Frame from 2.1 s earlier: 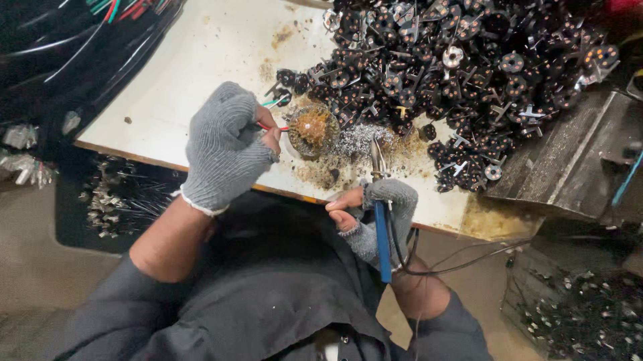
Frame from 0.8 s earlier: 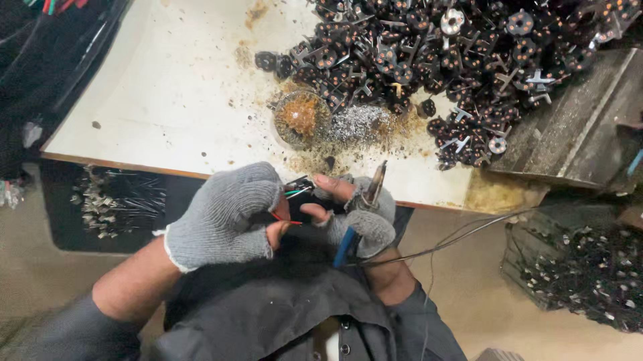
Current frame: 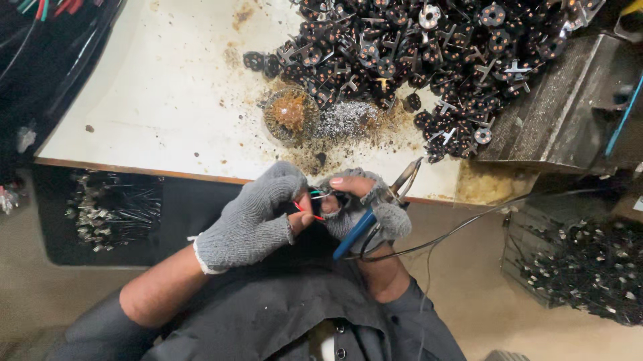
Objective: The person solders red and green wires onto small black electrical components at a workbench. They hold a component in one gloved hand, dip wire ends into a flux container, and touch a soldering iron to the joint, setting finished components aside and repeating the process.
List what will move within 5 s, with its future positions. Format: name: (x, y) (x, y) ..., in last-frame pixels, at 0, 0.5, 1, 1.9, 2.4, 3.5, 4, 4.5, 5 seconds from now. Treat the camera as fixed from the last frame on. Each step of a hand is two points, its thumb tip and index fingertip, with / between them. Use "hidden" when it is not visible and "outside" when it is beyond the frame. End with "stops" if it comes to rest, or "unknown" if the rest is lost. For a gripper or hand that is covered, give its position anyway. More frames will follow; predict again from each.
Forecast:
blue-handled soldering iron: (374, 213) (347, 207) (337, 193) (341, 227) (338, 230) (342, 229) (349, 228) (397, 187) (340, 185)
black cable with red and green wires and round component: (309, 203) (305, 209) (294, 179) (294, 177) stops
left hand: (306, 221)/(299, 213) (294, 234)/(289, 218) (288, 205)/(280, 185) (289, 193)/(278, 183) (295, 205)/(288, 185) (300, 199)/(293, 182) (299, 198)/(290, 183) (299, 200)/(292, 182) (297, 194)/(284, 187)
right hand: (321, 199)/(339, 180) (310, 198)/(311, 185) (298, 182)/(310, 171) (311, 227)/(318, 206) (318, 229)/(315, 212) (322, 221)/(327, 208) (328, 227)/(336, 212) (369, 171)/(397, 160) (308, 183)/(304, 169)

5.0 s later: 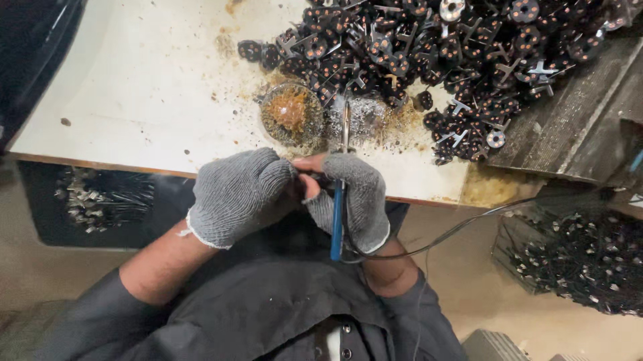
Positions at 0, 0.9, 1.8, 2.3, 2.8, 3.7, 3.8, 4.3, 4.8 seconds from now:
blue-handled soldering iron: (341, 183) (448, 169) (349, 194) (380, 191) (372, 181) (355, 185) (353, 184) (352, 181) (353, 176)
black cable with red and green wires and round component: (297, 172) (297, 171) (298, 170) (272, 194) hidden hidden hidden hidden hidden
small round black component: (423, 100) (398, 139) (342, 153) (340, 155) (325, 156) (315, 162) (314, 163) (311, 159) (311, 156)
left hand: (295, 190)/(281, 182) (295, 186)/(280, 182) (296, 185)/(286, 174) (226, 236)/(232, 208) unknown
right hand: (307, 179)/(303, 165) (398, 144)/(444, 131) (338, 187)/(331, 170) (343, 172)/(347, 161) (347, 169)/(346, 153) (328, 165)/(327, 169) (326, 165)/(326, 165) (317, 166)/(324, 153) (317, 166)/(325, 155)

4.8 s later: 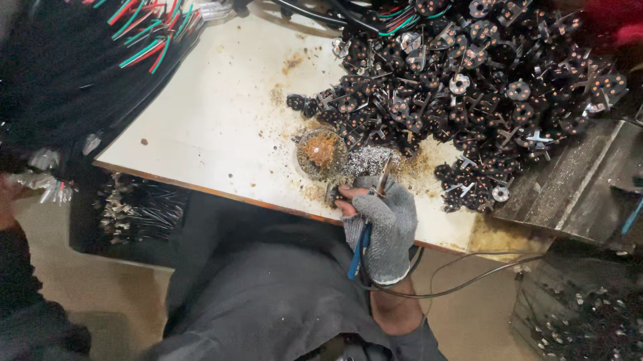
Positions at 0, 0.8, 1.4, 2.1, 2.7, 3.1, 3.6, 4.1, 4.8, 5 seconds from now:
blue-handled soldering iron: (370, 215) (433, 251) (385, 251) (381, 236) (388, 238) (389, 234) (392, 236) (368, 226) (363, 257) (363, 266)
black cable with red and green wires: hidden (367, 237) (322, 236) (317, 255) (315, 226) (320, 223) (284, 203) (280, 160) (315, 219) (315, 220)
left hand: (29, 54)/(37, 50) (269, 249)/(274, 239) (312, 244)/(308, 238) (305, 262)/(294, 250) (317, 230)/(313, 220) (317, 230)/(317, 218) (304, 199)/(290, 202) (295, 166)/(280, 166) (309, 230)/(303, 214) (308, 235)/(301, 215)
right hand: (338, 202)/(347, 194) (378, 237)/(386, 226) (337, 241)/(360, 231) (339, 248)/(369, 216) (336, 230)/(378, 222) (338, 230)/(385, 220) (347, 217)/(368, 215) (335, 211)/(350, 210) (334, 264)/(349, 231) (338, 262)/(346, 240)

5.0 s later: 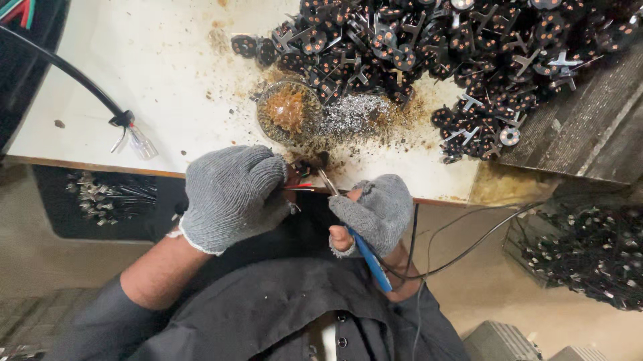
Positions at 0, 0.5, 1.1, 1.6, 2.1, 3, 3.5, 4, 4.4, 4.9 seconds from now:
blue-handled soldering iron: (354, 231) (347, 231) (346, 231) (347, 231) (339, 230) (372, 209) (370, 194) (373, 194) (381, 199) (338, 207)
black cable with red and green wires: (295, 187) (295, 185) (298, 185) (298, 185) (298, 187) (297, 185) (299, 184) (286, 179) (281, 195) (255, 209)
small round black component: (301, 167) (301, 167) (301, 167) (301, 167) (301, 167) (301, 167) (301, 167) (291, 162) (294, 180) (273, 187)
left hand: (290, 203)/(278, 183) (288, 202)/(277, 182) (292, 200)/(278, 182) (291, 195)/(279, 180) (290, 198)/(276, 184) (290, 196)/(276, 181) (291, 192)/(276, 180) (286, 178)/(270, 174) (280, 201)/(277, 187) (264, 203)/(258, 195)
right hand: (325, 230)/(333, 205) (321, 229)/(325, 217) (323, 224)/(324, 211) (323, 226)/(328, 220) (322, 221)/(334, 229) (349, 205)/(359, 187) (332, 185)/(341, 175) (337, 185)/(348, 177) (337, 192)/(370, 180) (319, 193)/(330, 180)

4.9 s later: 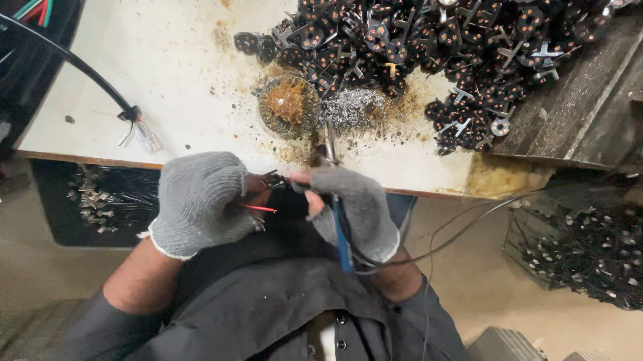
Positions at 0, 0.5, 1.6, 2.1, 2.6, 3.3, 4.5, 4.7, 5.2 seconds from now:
blue-handled soldering iron: (337, 201) (327, 214) (373, 201) (377, 196) (375, 198) (390, 173) (366, 174) (367, 176) (361, 195)
black cable with red and green wires: (256, 205) (249, 185) (304, 201) (307, 194) (310, 195) (225, 118) (236, 114) (237, 114) (274, 196)
small round black component: (273, 180) (249, 150) (308, 171) (306, 161) (310, 161) (223, 69) (235, 65) (235, 65) (292, 164)
left hand: (265, 200)/(259, 191) (241, 205)/(245, 178) (298, 191)/(297, 189) (303, 203)/(300, 193) (306, 204)/(289, 194) (253, 119)/(235, 124) (257, 114)/(243, 116) (257, 116)/(243, 116) (285, 210)/(273, 202)
right hand: (319, 188)/(329, 174) (295, 194)/(297, 180) (317, 201)/(332, 196) (328, 206)/(355, 181) (322, 194)/(367, 185) (340, 166)/(387, 158) (321, 165)/(347, 157) (322, 165)/(353, 154) (320, 192)/(320, 159)

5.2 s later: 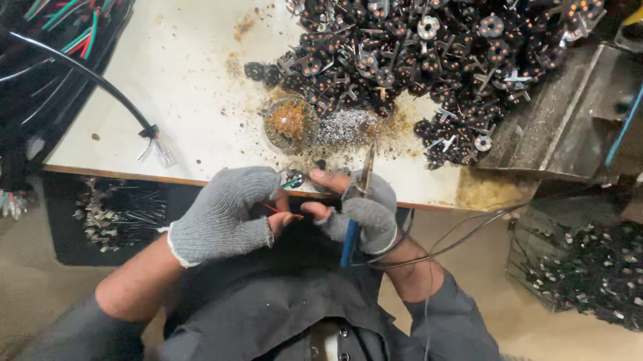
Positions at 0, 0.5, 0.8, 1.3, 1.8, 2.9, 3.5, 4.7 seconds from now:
blue-handled soldering iron: (358, 208) (355, 217) (337, 209) (340, 196) (337, 194) (343, 234) (338, 234) (345, 236)
black cable with red and green wires: (276, 209) (294, 228) (300, 202) (297, 183) (298, 181) stops
small round black component: (293, 178) (310, 201) (306, 192) (299, 178) stops
left hand: (287, 222)/(275, 214) (298, 241)/(291, 231) (294, 232)/(299, 216) (286, 198)/(280, 184) (288, 193)/(282, 182) (293, 190)/(281, 183) (298, 185)/(286, 181) (294, 190)/(285, 183)
right hand: (319, 205)/(319, 174) (314, 220)/(315, 195) (306, 199)/(308, 193) (300, 193)/(315, 183) (300, 191)/(309, 177) (321, 226)/(324, 212) (318, 229)/(318, 212) (323, 229)/(322, 215)

